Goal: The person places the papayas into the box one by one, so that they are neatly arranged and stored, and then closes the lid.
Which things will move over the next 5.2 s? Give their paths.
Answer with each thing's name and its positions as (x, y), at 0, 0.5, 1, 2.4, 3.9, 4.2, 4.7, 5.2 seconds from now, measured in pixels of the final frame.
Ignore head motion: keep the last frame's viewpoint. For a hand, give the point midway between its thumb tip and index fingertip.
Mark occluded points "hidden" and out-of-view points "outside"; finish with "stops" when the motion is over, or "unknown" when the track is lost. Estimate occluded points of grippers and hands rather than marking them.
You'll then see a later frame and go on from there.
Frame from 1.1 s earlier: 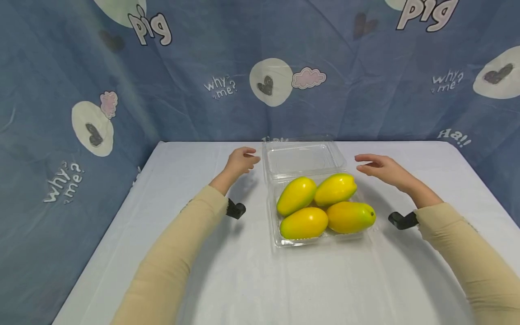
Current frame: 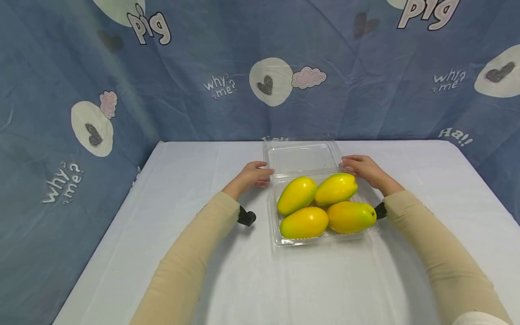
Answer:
left hand: (263, 168) (263, 168) (263, 165) (257, 149) (257, 140) (256, 140) (259, 147) (260, 157)
right hand: (334, 160) (334, 160) (335, 157) (338, 145) (354, 131) (357, 133) (365, 142) (370, 150)

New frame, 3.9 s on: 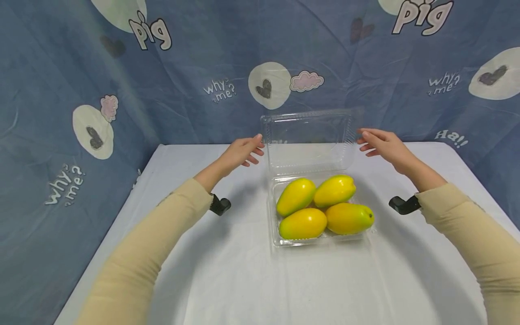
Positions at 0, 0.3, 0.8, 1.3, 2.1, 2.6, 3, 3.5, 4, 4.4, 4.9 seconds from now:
clear plastic clamshell box: (314, 186) (315, 187) (317, 189) (319, 193) (320, 202) (322, 204) (322, 206) (321, 207) (321, 207) (320, 207) (316, 203)
left hand: (256, 142) (255, 143) (257, 149) (259, 158) (261, 182) (263, 202) (265, 218) (269, 232) (268, 234) (269, 242) (265, 237)
right hand: (351, 133) (354, 135) (361, 143) (366, 152) (370, 175) (374, 192) (370, 207) (366, 214) (363, 217) (359, 224) (353, 226)

